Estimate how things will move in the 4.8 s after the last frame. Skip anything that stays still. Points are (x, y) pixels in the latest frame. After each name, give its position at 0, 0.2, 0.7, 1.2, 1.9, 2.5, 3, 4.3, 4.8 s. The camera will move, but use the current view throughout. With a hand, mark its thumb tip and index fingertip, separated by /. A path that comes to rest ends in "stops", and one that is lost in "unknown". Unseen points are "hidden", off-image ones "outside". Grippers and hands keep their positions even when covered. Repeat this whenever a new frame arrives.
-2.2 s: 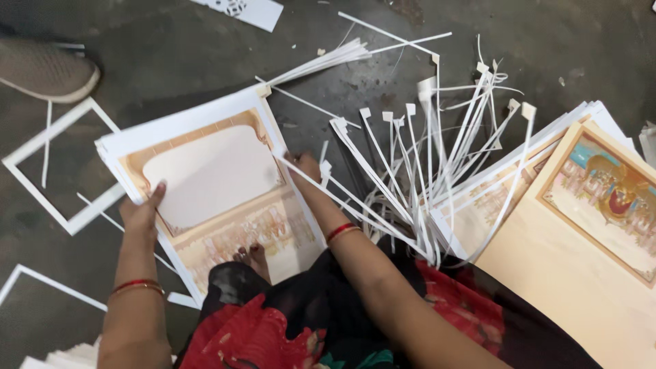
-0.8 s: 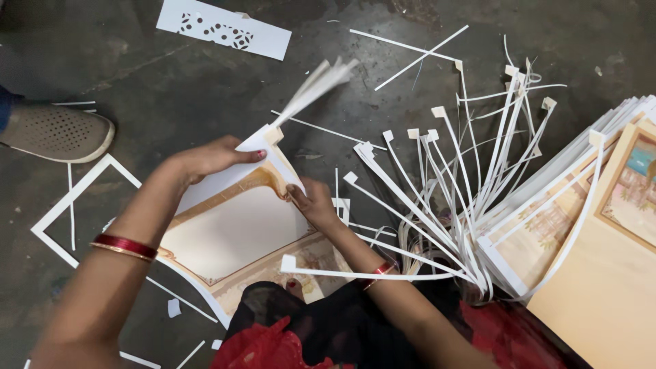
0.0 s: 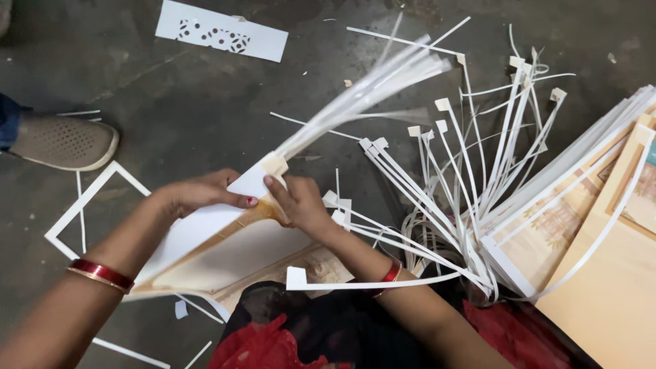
stack of printed cards with orange borders: (241, 244) (242, 248) (255, 257) (255, 268) (267, 307) (255, 250) (246, 247) (257, 260) (248, 252)
left hand: (254, 204)/(250, 195) (259, 209)/(258, 201) (232, 255)/(250, 231) (224, 270)/(255, 250) (246, 275)/(266, 268) (252, 204)/(260, 208) (262, 197)/(261, 199) (278, 198)/(294, 211) (262, 206)/(256, 192)
right hand: (270, 179)/(280, 202) (266, 173)/(274, 197) (258, 170)/(265, 189) (248, 187)/(262, 208) (250, 227)/(264, 232) (281, 136)/(298, 155) (282, 182)/(284, 191) (270, 248)/(249, 225) (264, 226)/(253, 213)

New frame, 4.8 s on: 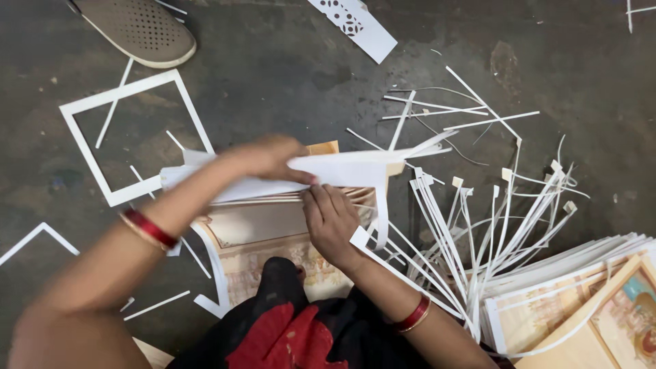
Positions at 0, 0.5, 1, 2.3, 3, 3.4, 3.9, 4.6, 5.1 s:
stack of printed cards with orange borders: (282, 223) (279, 223) (278, 233) (275, 227) (268, 222) (281, 218) (263, 233) (261, 230) (272, 220)
left hand: (315, 187)/(307, 170) (296, 176)/(304, 153) (296, 196)/(308, 195) (353, 138)/(332, 150) (361, 136)/(337, 143) (333, 102)/(325, 95) (342, 183)/(334, 171) (305, 114)/(293, 115) (275, 139)/(255, 123)
right hand: (310, 207)/(309, 190) (298, 216)/(299, 182) (298, 231)/(301, 207) (270, 217)/(287, 209) (268, 216)/(290, 209) (281, 229)/(284, 216) (275, 225)/(272, 212) (277, 225)/(279, 215) (277, 210)/(288, 202)

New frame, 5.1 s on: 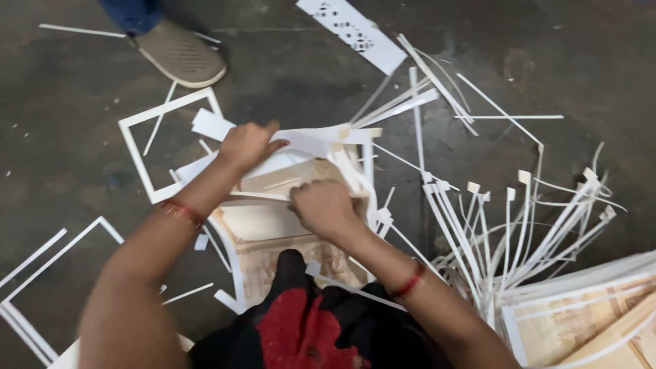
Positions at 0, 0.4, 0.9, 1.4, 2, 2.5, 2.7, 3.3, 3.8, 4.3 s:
stack of printed cards with orange borders: (287, 220) (292, 221) (291, 223) (299, 226) (297, 221) (297, 235) (313, 263) (321, 248) (336, 218) (342, 190)
left hand: (291, 146)/(275, 132) (244, 175)/(237, 160) (251, 189)/(241, 168) (226, 205)/(222, 190) (184, 123)/(191, 116) (230, 176)/(245, 178) (265, 201)/(249, 186) (247, 149)/(235, 120) (284, 195)/(281, 193) (319, 107)/(317, 102)
right hand: (291, 210)/(302, 204) (306, 199)/(318, 189) (287, 205)/(303, 190) (290, 215)/(302, 203) (289, 181)/(298, 157) (316, 233)/(327, 219) (336, 255)/(335, 247) (354, 221)/(366, 209) (343, 173)/(353, 149) (380, 138)/(399, 114)

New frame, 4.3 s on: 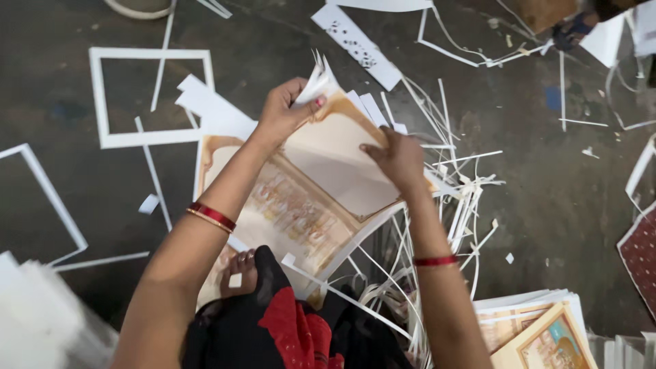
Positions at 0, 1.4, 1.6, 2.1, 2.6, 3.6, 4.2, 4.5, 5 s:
stack of printed cards with orange borders: (318, 184) (318, 194) (325, 190) (317, 183) (286, 157) (248, 165) (210, 157) (181, 130) (294, 147)
bunch of white paper trim strips: hidden hidden hidden hidden hidden (340, 139) (395, 195) (425, 217) (450, 189)
left hand: (321, 101)/(318, 96) (237, 92)/(232, 71) (310, 137)/(306, 107) (320, 111)/(321, 105) (239, 51)/(227, 50) (306, 149)/(300, 122) (154, 95)/(146, 70) (69, 73)/(56, 56) (208, 88)/(199, 76)
right hand: (362, 147)/(382, 131) (398, 158)/(411, 162) (391, 148)/(404, 158) (397, 191)/(410, 184) (363, 180)/(370, 166) (300, 198)/(304, 181) (438, 191)/(428, 195) (496, 203)/(488, 204) (435, 160)/(449, 182)

